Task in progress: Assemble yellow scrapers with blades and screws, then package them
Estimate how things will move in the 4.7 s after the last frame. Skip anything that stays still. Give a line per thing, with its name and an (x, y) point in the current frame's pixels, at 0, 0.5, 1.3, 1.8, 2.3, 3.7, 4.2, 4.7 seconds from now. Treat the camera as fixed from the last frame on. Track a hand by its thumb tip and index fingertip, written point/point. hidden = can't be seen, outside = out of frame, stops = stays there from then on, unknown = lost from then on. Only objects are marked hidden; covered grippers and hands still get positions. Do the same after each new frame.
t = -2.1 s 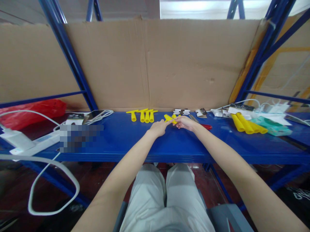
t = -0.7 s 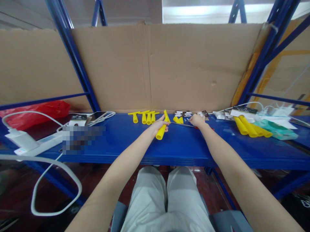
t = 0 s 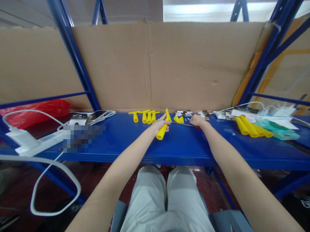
left hand: (170, 124)/(166, 113) (170, 124)/(166, 113) (172, 125)/(171, 113) (174, 128)/(173, 116) (174, 129)/(173, 116) (175, 127)/(175, 114) stops
right hand: (191, 122)/(190, 122) (190, 122)/(190, 123) (184, 116)/(183, 118) (179, 117)/(179, 119) (177, 117)/(179, 119) (176, 115)/(178, 115) stops

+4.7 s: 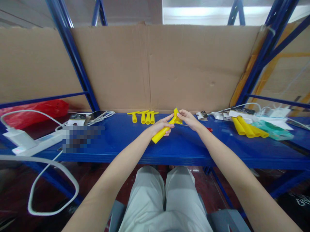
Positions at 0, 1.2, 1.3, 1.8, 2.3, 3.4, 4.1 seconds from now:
red-handled screwdriver: (208, 130) (208, 130) (208, 130) (208, 130) (208, 130) (196, 127) (197, 122)
left hand: (174, 126)/(174, 113) (174, 127)/(173, 115) (174, 127)/(173, 115) (173, 128)/(173, 116) (173, 128)/(174, 116) (165, 124)/(161, 114) (166, 123)/(161, 114)
right hand: (176, 114)/(176, 115) (173, 116)/(174, 114) (174, 117)/(174, 114) (174, 118)/(174, 116) (174, 118)/(174, 116) (194, 128)/(196, 128) (194, 125)/(196, 126)

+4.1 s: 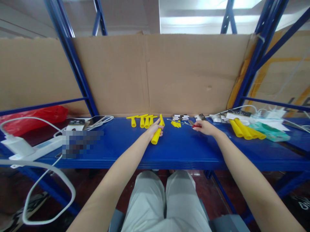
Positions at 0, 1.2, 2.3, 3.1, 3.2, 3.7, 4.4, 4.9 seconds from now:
right hand: (193, 128)/(194, 129) (191, 127)/(194, 128) (191, 127)/(193, 127) (191, 126)/(193, 125) (191, 126)/(192, 125) (192, 125)/(194, 124) (190, 126)/(192, 123) (190, 125)/(192, 125)

